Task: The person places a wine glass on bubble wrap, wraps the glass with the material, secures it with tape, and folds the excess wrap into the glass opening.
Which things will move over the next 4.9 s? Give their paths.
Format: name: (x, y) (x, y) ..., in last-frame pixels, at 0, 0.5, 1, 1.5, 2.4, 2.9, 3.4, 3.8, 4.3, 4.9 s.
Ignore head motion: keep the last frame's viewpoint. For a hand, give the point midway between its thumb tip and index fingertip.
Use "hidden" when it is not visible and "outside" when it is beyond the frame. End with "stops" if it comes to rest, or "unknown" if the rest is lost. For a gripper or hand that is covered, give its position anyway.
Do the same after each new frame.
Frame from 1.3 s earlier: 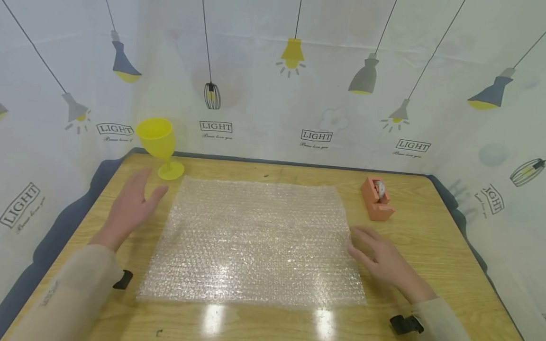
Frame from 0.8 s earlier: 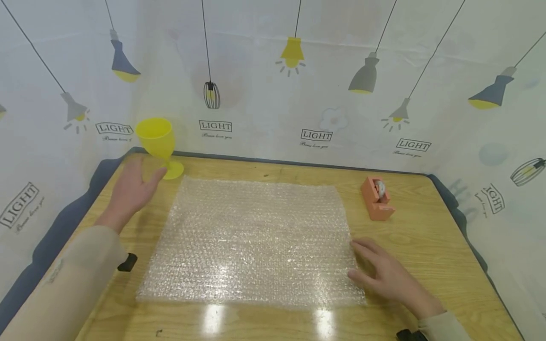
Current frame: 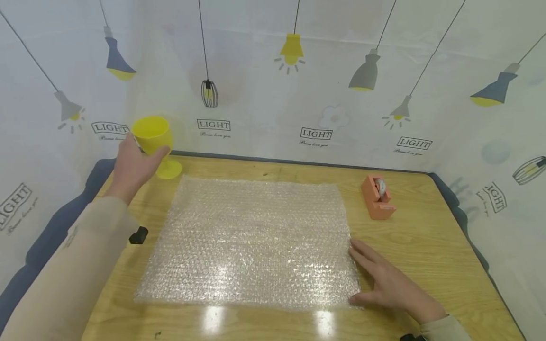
yellow plastic wine glass: (158, 146) (158, 147) (157, 148) (157, 148) (163, 146) (172, 153) (175, 162) (176, 166) (181, 169) (188, 172)
left hand: (165, 141) (160, 135) (156, 135) (159, 135) (165, 135) (173, 143) (178, 152) (180, 157) (185, 160) (192, 163)

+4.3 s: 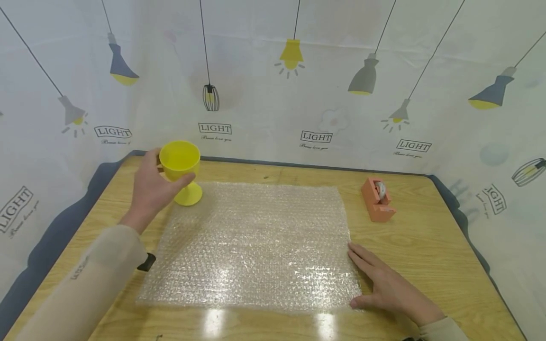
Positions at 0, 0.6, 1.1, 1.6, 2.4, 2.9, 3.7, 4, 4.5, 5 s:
yellow plastic wine glass: (183, 171) (189, 175) (194, 179) (200, 184) (221, 196) (227, 201) (238, 208) (244, 210) (249, 216) (257, 220)
left hand: (187, 163) (194, 166) (198, 170) (205, 176) (224, 188) (231, 194) (241, 200) (246, 202) (252, 207) (260, 211)

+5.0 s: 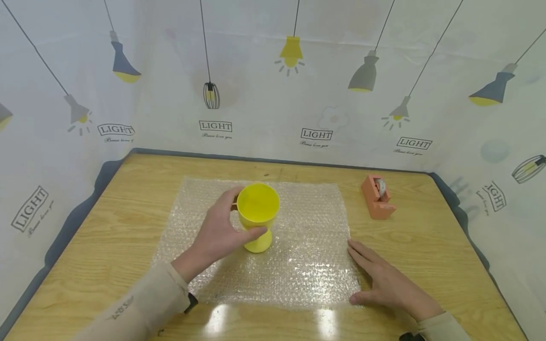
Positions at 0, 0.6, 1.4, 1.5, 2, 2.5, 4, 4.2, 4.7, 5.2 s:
yellow plastic wine glass: (258, 217) (270, 224) (286, 231) (289, 232) (300, 238) (311, 244) (341, 254) (340, 254) (339, 251) (336, 248)
left hand: (260, 208) (271, 215) (287, 222) unknown

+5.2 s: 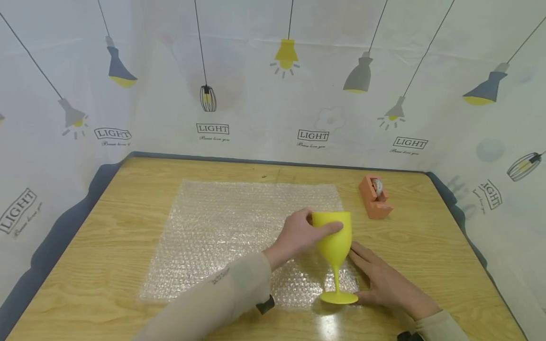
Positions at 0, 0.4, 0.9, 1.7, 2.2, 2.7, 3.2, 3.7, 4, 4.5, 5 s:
right hand: (342, 267) (342, 267) (342, 267) (343, 267) (343, 267) (343, 266) (351, 242) (351, 236) (350, 233) (345, 230) (342, 229)

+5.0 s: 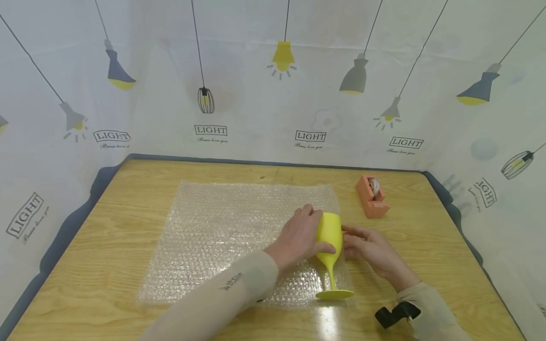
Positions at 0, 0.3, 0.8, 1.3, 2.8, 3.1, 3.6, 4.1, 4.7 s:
yellow plastic wine glass: (328, 247) (325, 247) (319, 247) (312, 247) (293, 246) (291, 246) (289, 246) (287, 247) (283, 246)
clear bubble wrap sheet: (253, 242) (252, 241) (249, 240) (244, 237) (234, 227) (234, 227) (234, 228) (231, 228) (227, 229)
left hand: (326, 229) (321, 230) (313, 231) (305, 233) (282, 221) (291, 214) (291, 219) (287, 220) (275, 224)
right hand: (340, 228) (337, 230) (332, 231) (325, 230) (297, 228) (293, 227) (290, 226) (294, 231) (286, 231)

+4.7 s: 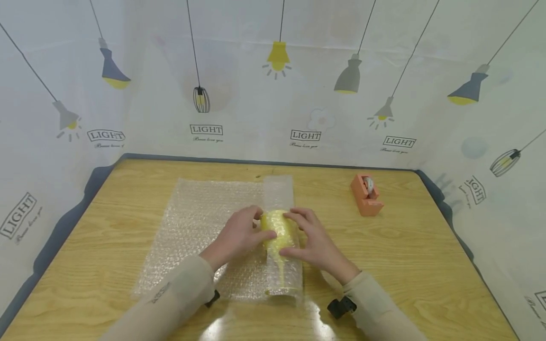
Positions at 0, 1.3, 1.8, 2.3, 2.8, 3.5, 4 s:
yellow plastic wine glass: (279, 244) (277, 244) (275, 245) (271, 245) (270, 244) (269, 244) (266, 243)
left hand: (271, 222) (266, 227) (259, 214) (257, 211) (259, 220) (267, 223) (264, 224)
right hand: (282, 230) (280, 227) (275, 228) (270, 228) (268, 229) (279, 220) (277, 221)

